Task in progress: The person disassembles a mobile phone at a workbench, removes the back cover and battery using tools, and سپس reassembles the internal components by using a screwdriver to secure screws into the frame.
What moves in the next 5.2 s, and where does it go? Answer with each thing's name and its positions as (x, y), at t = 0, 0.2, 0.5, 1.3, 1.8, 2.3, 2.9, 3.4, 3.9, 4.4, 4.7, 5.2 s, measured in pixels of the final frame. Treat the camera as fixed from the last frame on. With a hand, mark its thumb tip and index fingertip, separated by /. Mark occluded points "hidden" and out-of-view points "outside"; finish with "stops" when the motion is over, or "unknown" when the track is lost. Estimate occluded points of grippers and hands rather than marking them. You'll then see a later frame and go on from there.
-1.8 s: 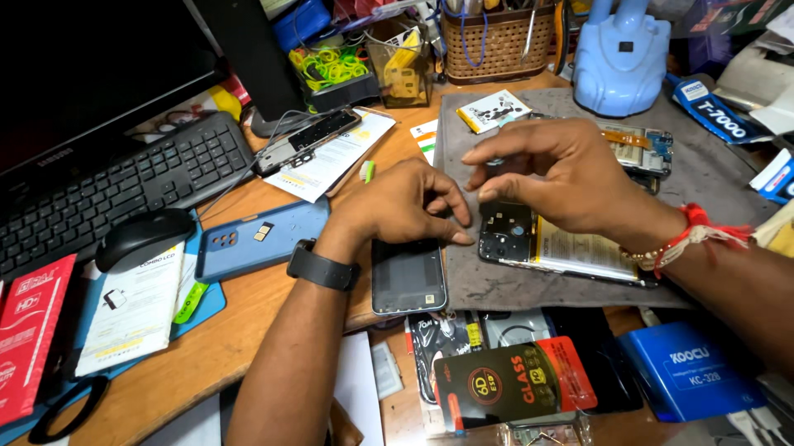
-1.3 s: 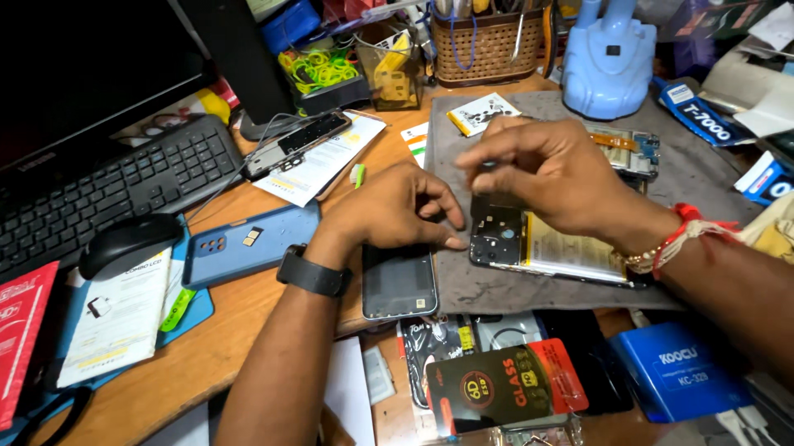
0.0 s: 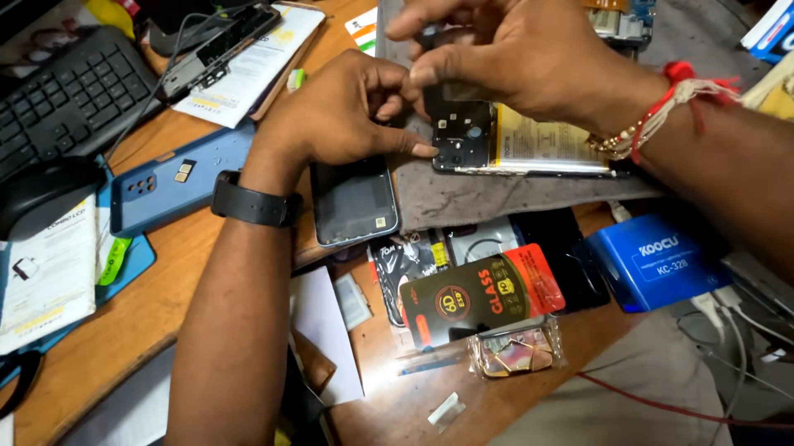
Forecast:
black precision screwdriver: (432, 84) (429, 83) (432, 80) (445, 58) (445, 69) (453, 77) (454, 88) (442, 86) stops
left hand: (426, 159)/(423, 131) (429, 159)/(419, 131) (431, 159)/(430, 128) (364, 160)/(373, 152) (399, 151)/(391, 140) (435, 157)/(435, 121) (435, 162)/(436, 125) (433, 160)/(433, 123) (430, 159)/(434, 125) (435, 156)/(435, 127) stops
right hand: (421, 68)/(399, 26) (428, 67)/(397, 30) (428, 62)/(400, 22) (433, 26)/outside (431, 38)/(406, 6) (456, 53)/(415, 36) (439, 70)/(405, 42) (435, 70)/(416, 35) (446, 57)/(412, 30) (439, 61)/(410, 18) (442, 57)/(414, 18) (436, 56)/(408, 19)

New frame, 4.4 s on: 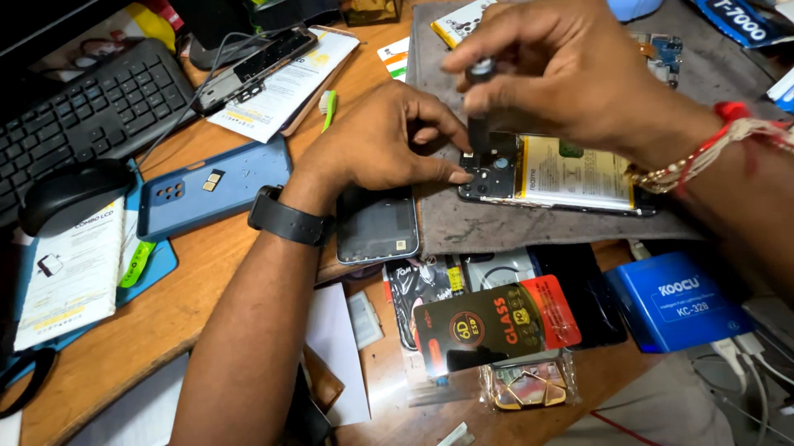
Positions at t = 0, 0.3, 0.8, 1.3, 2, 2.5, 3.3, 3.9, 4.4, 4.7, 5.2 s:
black precision screwdriver: (479, 118) (482, 118) (477, 119) (474, 99) (469, 129) (473, 150) (467, 150) (476, 138) (468, 119) (500, 73) (478, 126)
left hand: (460, 185)/(461, 158) (460, 182)/(463, 154) (458, 181)/(461, 155) (461, 184)/(465, 157) (389, 190)/(399, 185) (453, 158)/(450, 145) (454, 173)/(453, 149) (452, 204)/(455, 167) (461, 204)/(464, 173) (431, 193)/(431, 180) (401, 191)/(409, 183)
right hand: (471, 100)/(447, 62) (474, 96)/(451, 62) (469, 95)/(446, 62) (476, 74)/(451, 37) (469, 110)/(446, 81) (478, 136)/(446, 123) (470, 152)/(443, 123) (472, 127)/(440, 91) (479, 96)/(448, 54) (511, 36)/(502, 18) (476, 105)/(454, 82)

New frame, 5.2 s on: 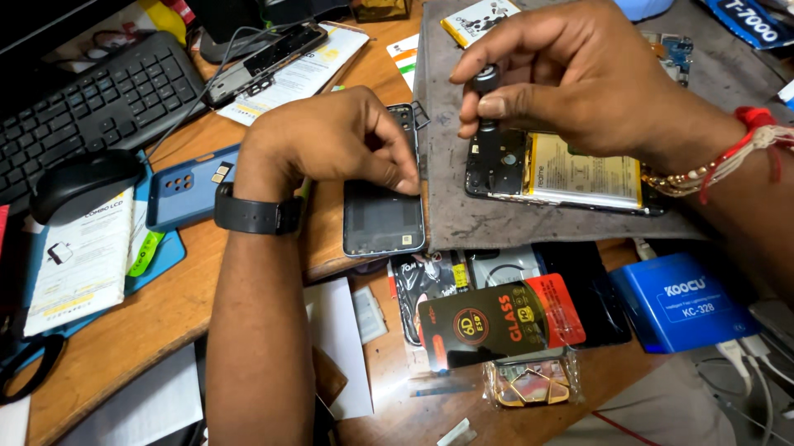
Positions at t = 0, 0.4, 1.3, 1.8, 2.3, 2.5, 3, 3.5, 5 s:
black precision screwdriver: (488, 126) (487, 131) (480, 162) (498, 141) (495, 138) (483, 150) (486, 136) (524, 120) (544, 137)
left hand: (407, 190)/(415, 182) (464, 157)/(467, 135) (468, 177)/(470, 148) (476, 190)/(476, 163) (472, 201)/(475, 157) (469, 207)/(471, 142) (474, 209)/(458, 158) (446, 194)/(443, 183) (455, 204)/(453, 198)
right hand: (486, 105)/(464, 81) (485, 114)/(464, 90) (497, 159)/(464, 149) (499, 136)/(464, 112) (491, 141)/(463, 109) (494, 156)/(461, 123) (498, 116)/(463, 83) (526, 90)/(502, 67) (537, 160)/(529, 131)

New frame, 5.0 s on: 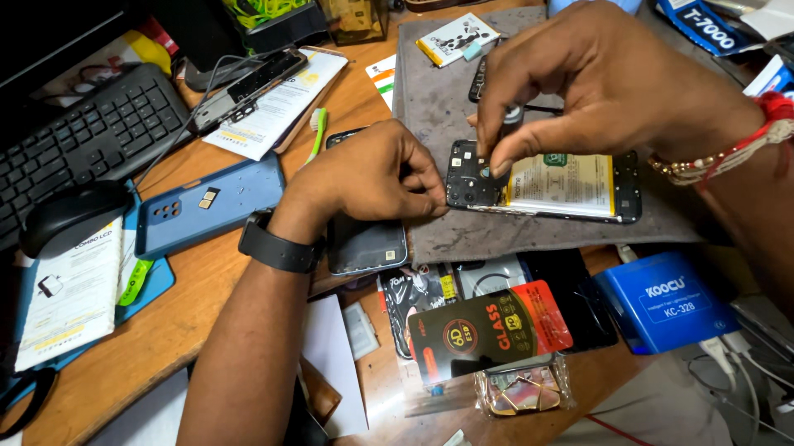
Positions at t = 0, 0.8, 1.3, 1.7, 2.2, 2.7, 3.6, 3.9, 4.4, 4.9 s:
black precision screwdriver: (507, 146) (487, 144) (491, 144) (488, 141) (483, 126) (503, 98) (500, 119) (510, 124) (498, 113) (499, 116)
left hand: (435, 213)/(433, 207) (363, 188)/(373, 182) (444, 195)/(434, 167) (458, 205)/(455, 167) (469, 216)/(476, 186) (390, 206)/(390, 201) (455, 174)/(438, 160) (464, 172)/(440, 157) (461, 159)/(440, 152) (453, 157)/(435, 148)
right hand: (502, 168)/(493, 141) (482, 138)/(446, 118) (487, 147)/(448, 123) (492, 138)/(450, 115) (495, 105)/(465, 75) (499, 66)/(481, 40) (496, 125)/(475, 99) (518, 121)/(482, 104) (498, 98)/(462, 75) (497, 111)/(460, 81)

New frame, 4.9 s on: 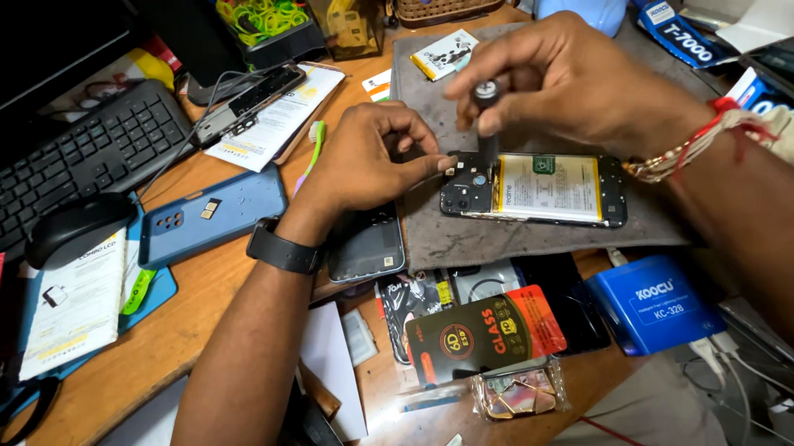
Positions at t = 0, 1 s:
black precision screwdriver: (488, 129) (479, 82)
left hand: (445, 167)/(429, 159) (444, 179)/(439, 175)
right hand: (486, 124)/(451, 97) (504, 42)/(509, 20)

